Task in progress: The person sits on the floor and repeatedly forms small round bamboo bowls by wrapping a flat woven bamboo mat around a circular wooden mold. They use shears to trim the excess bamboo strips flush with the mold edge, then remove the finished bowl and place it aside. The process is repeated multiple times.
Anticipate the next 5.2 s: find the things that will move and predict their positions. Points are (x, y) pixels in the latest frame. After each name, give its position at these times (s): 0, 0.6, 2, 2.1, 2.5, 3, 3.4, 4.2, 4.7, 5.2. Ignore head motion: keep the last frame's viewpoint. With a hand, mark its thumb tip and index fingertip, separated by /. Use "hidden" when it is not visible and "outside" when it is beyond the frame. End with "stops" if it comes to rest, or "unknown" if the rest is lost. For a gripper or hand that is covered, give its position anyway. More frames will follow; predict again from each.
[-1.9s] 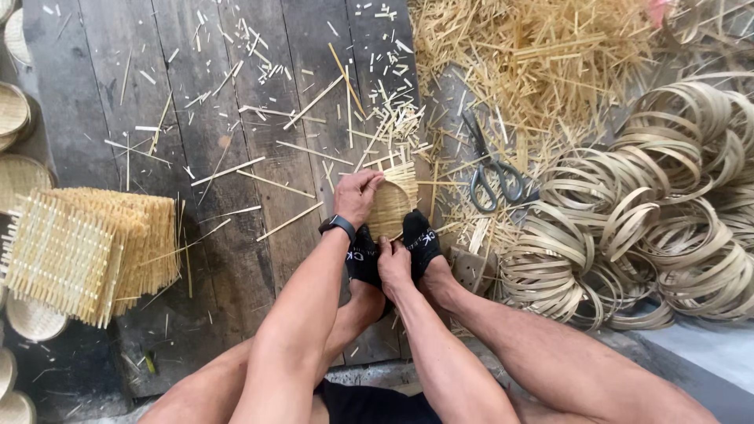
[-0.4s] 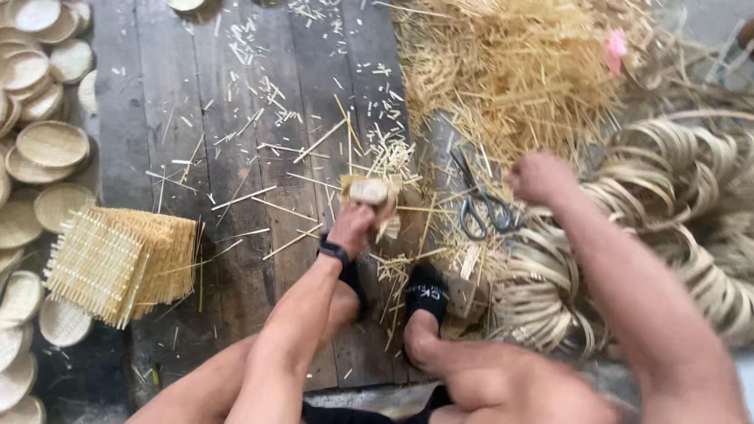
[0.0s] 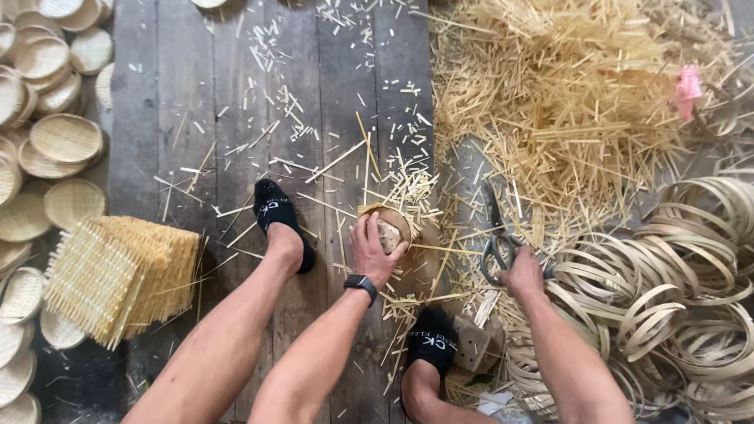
large metal shears: (501, 239) (460, 246) (461, 234) (468, 235) (471, 235) (465, 236) (466, 236) (478, 226) (503, 214) (503, 214)
round wooden mold with handle: (386, 231) (399, 239) (405, 236) (406, 235) (404, 235) (404, 235) (407, 243) (409, 251) (415, 269) (412, 256)
woven bamboo bowl with rim: (386, 228) (399, 233) (406, 230) (406, 231) (405, 232) (405, 231) (408, 240) (410, 248) (418, 262) (412, 258)
left hand: (403, 244)/(378, 212) (417, 258)/(395, 220) (407, 254)/(422, 223) (412, 263)/(418, 226) (412, 262)/(423, 243) (417, 260)/(418, 222) (406, 268)/(424, 235) (400, 267)/(415, 237) (413, 239)/(412, 232) (391, 265)/(396, 262)
right hand: (496, 272)/(518, 253) (463, 264)/(486, 247) (469, 239)/(491, 239) (478, 236)/(494, 237) (485, 236)/(496, 238) (472, 247)/(494, 237) (471, 247)/(490, 236) (490, 248)/(502, 247) (436, 253)/(435, 251) (434, 264)/(433, 271)

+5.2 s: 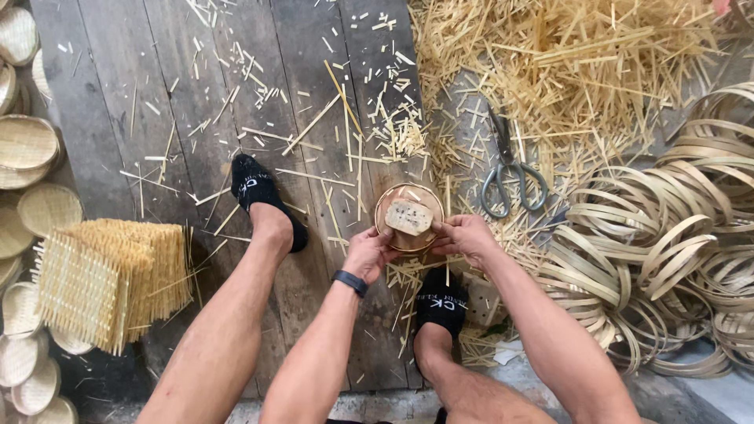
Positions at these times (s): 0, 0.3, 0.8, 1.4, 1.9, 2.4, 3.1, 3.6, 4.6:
round wooden mold with handle: (409, 217) (407, 213) (420, 211) (439, 203) (426, 177) (400, 188) (397, 195) hidden hidden
woven bamboo bowl with rim: (409, 219) (408, 214) (417, 209) (267, 47) hidden hidden hidden hidden hidden
woven bamboo mat: (78, 289) (78, 289) (78, 289) (78, 289) (93, 260) (118, 208) (119, 119) (392, 203) (372, 221)
woven bamboo mat: hidden hidden hidden hidden hidden (102, 273) (206, 179) (210, 187) (210, 187)
left hand: (387, 229)/(393, 224) (388, 221)/(390, 217) (402, 191)/(404, 187) (295, 122)/(299, 114) (79, 268)/(69, 274) (103, 246)/(96, 248) (92, 142)/(79, 142) (369, 199)/(355, 182) (343, 223)/(317, 204)
right hand: (433, 223)/(433, 230) (437, 223)/(433, 232) (415, 216)/(430, 210) (454, 197)/(452, 191) (432, 207)/(443, 178) (409, 209)/(412, 198) (433, 201)/(432, 198) (428, 199)/(436, 193) (641, 240)/(678, 243)

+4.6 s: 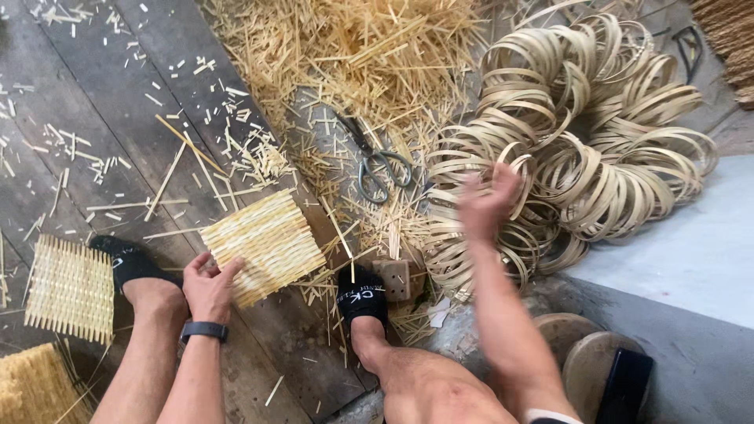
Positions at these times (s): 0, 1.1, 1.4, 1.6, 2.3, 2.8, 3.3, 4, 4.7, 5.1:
woven bamboo mat: (263, 247) (243, 241) stops
bamboo rim ring: hidden (508, 184) (391, 201) (350, 230) (317, 269) (257, 218) (251, 225) (276, 227) stops
left hand: (237, 261)/(205, 254) (417, 209)/(421, 200) (341, 175)/(353, 167) (322, 202)/(331, 197) (235, 198)/(269, 246) (182, 211)/(208, 208) (183, 198)/(187, 227) (240, 241)/(234, 239) (245, 238)/(239, 236) (247, 239)/(240, 235)
right hand: (473, 174)/(495, 166) (510, 213)/(505, 212) (444, 198)/(439, 185) (350, 198)/(349, 182) (281, 238)/(269, 229) (286, 170)/(275, 189) (248, 167)/(256, 198) (303, 207)/(305, 202) stops

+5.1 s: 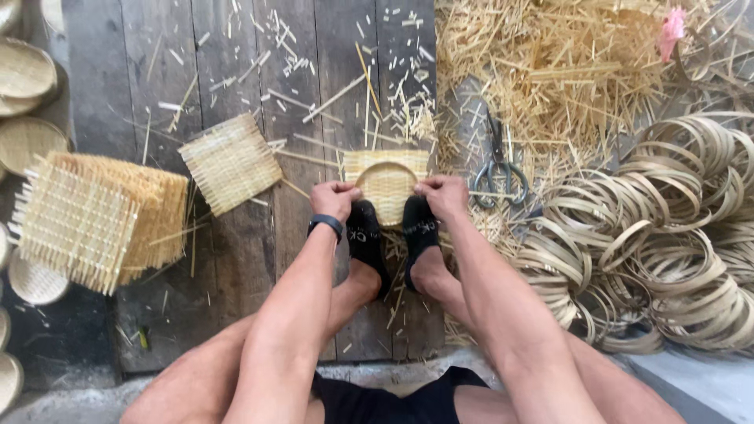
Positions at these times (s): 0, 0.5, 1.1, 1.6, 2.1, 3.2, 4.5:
large metal shears: (497, 165) (497, 165) (497, 165) (497, 165) (497, 165) (492, 202) (456, 190)
round wooden mold with handle: hidden hidden hidden hidden (382, 185) (402, 186) (406, 193)
woven bamboo mat: (385, 188) (395, 186) (395, 179) (408, 173) (408, 176) (418, 168) (421, 173)
bamboo rim ring: (386, 193) (394, 198) (394, 195) (398, 172) (382, 184) (402, 186) (405, 192)
left hand: (357, 191)/(351, 185) (394, 164)/(394, 160) (391, 157)/(386, 160) (387, 177)/(388, 160) (395, 211)/(386, 185) (418, 204)/(392, 167) (413, 210)/(405, 172)
right hand: (416, 185)/(421, 182) (387, 219)/(386, 237) (412, 173)/(417, 183) (499, 154)/(507, 158) (486, 229)/(487, 235) (472, 231)/(486, 227) (472, 196)/(481, 200)

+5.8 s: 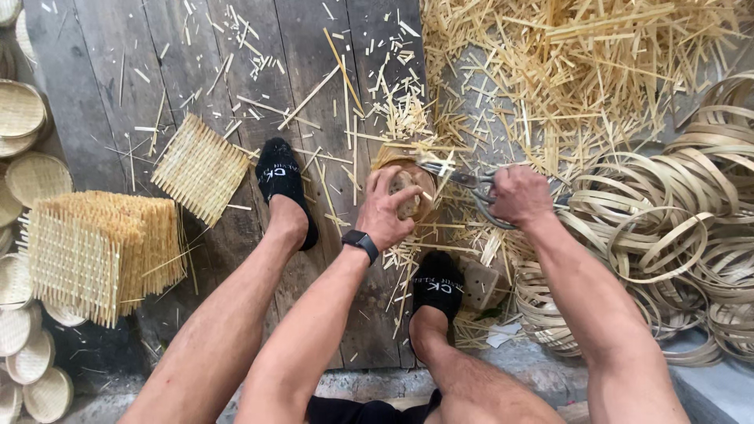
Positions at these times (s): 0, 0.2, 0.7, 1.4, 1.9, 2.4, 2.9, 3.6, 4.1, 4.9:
large metal shears: (474, 185) (464, 182) (468, 183) (473, 178) (471, 194) (474, 194) (512, 156) stops
round wooden mold with handle: (406, 188) (407, 192) (409, 193) (406, 196) (403, 196) (406, 198) (405, 206) (411, 206) (407, 205) (420, 205)
woven bamboo mat: (406, 183) (407, 188) (409, 193) (406, 196) (403, 196) (406, 198) (405, 206) (410, 209) (406, 205) (415, 200)
bamboo rim ring: (406, 188) (407, 192) (409, 193) (406, 196) (403, 196) (406, 198) (405, 206) (410, 209) (406, 205) (415, 200)
left hand: (409, 222)/(417, 192) (409, 222)/(425, 199) (405, 213)/(408, 168) (401, 217)/(426, 188) (402, 215)/(412, 186) (408, 225)/(410, 182) (391, 175)/(385, 171) (377, 193)/(385, 191) (382, 208)/(388, 205) (405, 178)/(407, 171)
right hand: (495, 180)/(507, 186) (476, 197)/(500, 185) (479, 195)/(503, 187) (484, 192)/(511, 192) (498, 198)/(504, 202) (491, 194)/(507, 202) (460, 199)/(469, 190) (439, 214)/(436, 214) (445, 201)/(446, 204) (420, 204)/(436, 206)

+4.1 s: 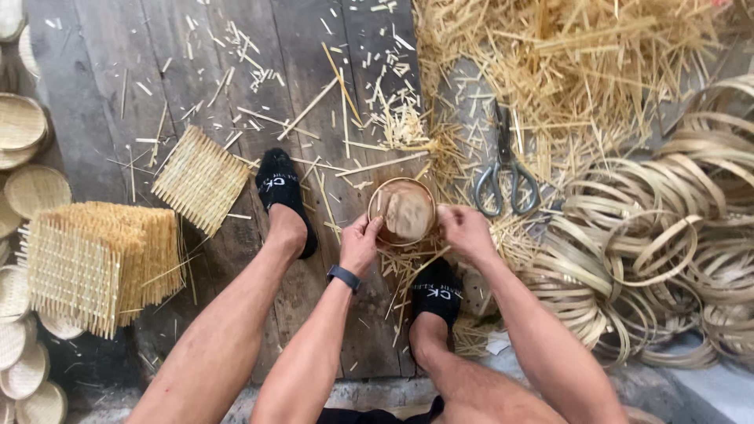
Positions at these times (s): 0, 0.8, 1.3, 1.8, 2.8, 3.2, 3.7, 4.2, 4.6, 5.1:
round wooden mold with handle: (404, 212) (418, 212) (458, 208) (413, 205) (383, 204) hidden hidden hidden hidden hidden
woven bamboo mat: (201, 179) (201, 179) (201, 179) (201, 179) (252, 112) (366, 209) (368, 211) (380, 237) stops
bamboo rim ring: (655, 246) (655, 246) (655, 246) (655, 246) (655, 246) (655, 246) (655, 246) (663, 251) (668, 253) (447, 311)
left hand: (379, 216)/(386, 212) (402, 185)/(404, 179) (368, 192)/(366, 190) (399, 183)/(405, 191) (287, 146)/(286, 134) (382, 237)/(367, 206) (353, 215)/(349, 210) (327, 214)/(303, 196) (317, 197)/(285, 175) (407, 171)/(412, 236)
right hand: (442, 208)/(443, 211) (417, 211)/(432, 212) (475, 209)/(461, 200) (439, 193)/(417, 188) (442, 184)/(429, 186) (412, 211)/(419, 209) (411, 215)/(417, 212) (537, 220)/(548, 213) (653, 275)/(660, 281) (415, 242)/(420, 236)

